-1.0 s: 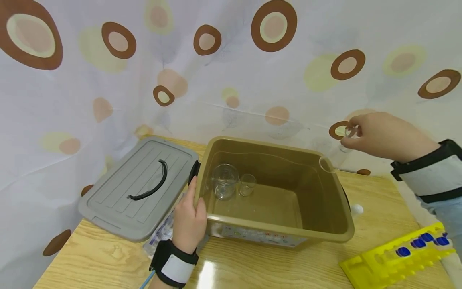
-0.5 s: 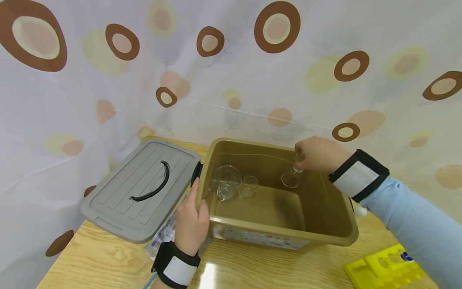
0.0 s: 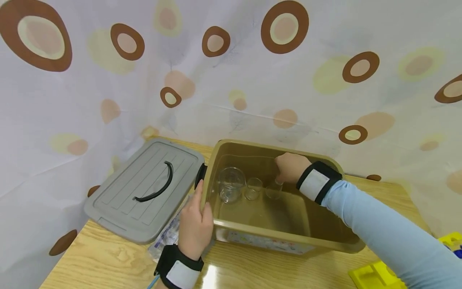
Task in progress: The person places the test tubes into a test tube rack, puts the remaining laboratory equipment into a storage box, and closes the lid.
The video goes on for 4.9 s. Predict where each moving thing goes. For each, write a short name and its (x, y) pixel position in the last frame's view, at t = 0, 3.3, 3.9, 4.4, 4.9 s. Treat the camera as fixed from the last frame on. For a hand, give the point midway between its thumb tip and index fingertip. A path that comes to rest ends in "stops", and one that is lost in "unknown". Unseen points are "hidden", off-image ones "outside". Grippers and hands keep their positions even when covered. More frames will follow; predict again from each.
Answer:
glass bottle with white cap: hidden hidden (347, 171) (308, 185) hidden

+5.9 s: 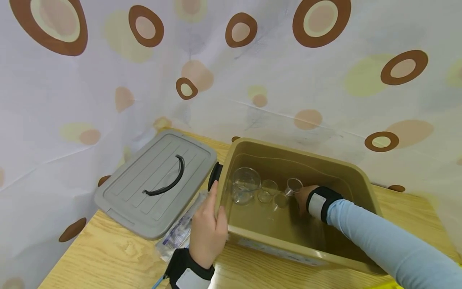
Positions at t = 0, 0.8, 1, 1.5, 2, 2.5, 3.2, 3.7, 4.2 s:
syringe in plastic wrapper: (179, 230) (179, 230) (179, 230) (199, 235) (199, 232) (202, 211) (366, 221) (326, 220) (302, 224)
left hand: (225, 191) (211, 195) (198, 203) (199, 215) (201, 210) (199, 180) (317, 197) (305, 207) (294, 216)
right hand: (304, 208) (333, 217) (344, 229) (346, 240) (357, 237) (362, 237) (362, 239) stops

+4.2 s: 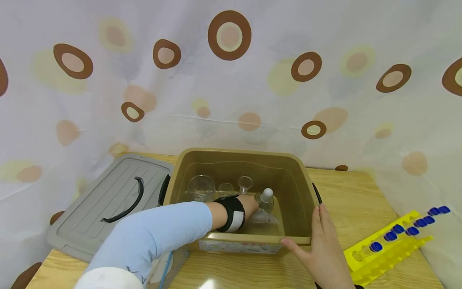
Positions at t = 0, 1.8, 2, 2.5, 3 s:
syringe in plastic wrapper: (250, 215) (236, 219) stops
glass pipette with blue bulb: (156, 264) (156, 264) (156, 264) (163, 249) (134, 219)
left hand: (252, 211) (126, 205) (153, 235) (171, 239) (146, 219)

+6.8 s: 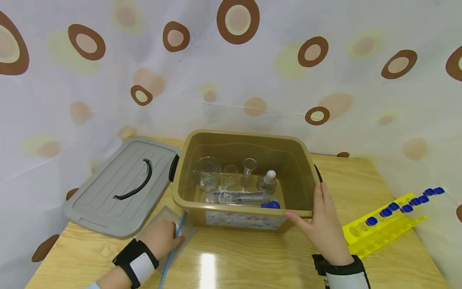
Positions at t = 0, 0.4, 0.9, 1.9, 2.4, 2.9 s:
thin blue stick: (172, 249) (169, 254) (146, 239) (261, 191) (250, 210) hidden
left hand: (186, 235) (184, 235) (164, 220) (262, 191) (254, 202) (252, 173)

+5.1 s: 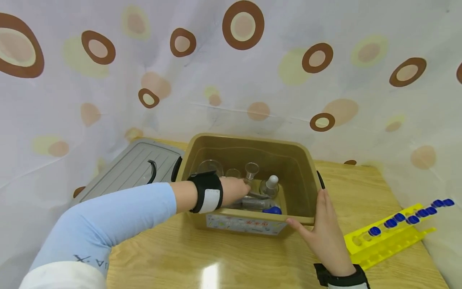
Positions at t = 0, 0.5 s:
round filter paper in clear bag: (227, 203) (243, 209)
left hand: (246, 194) (243, 207)

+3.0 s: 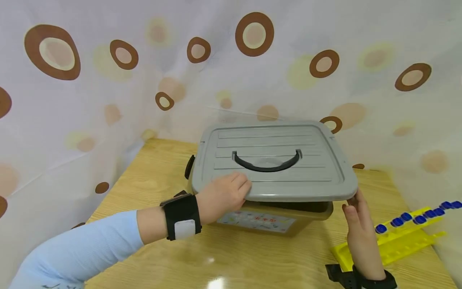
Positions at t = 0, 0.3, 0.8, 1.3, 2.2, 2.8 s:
gray box lid with black handle: (273, 161) (266, 166) (261, 173) stops
left hand: (249, 187) (247, 190) (242, 200) unknown
right hand: (353, 189) (354, 195) (331, 197) (341, 188) (332, 182) (332, 182)

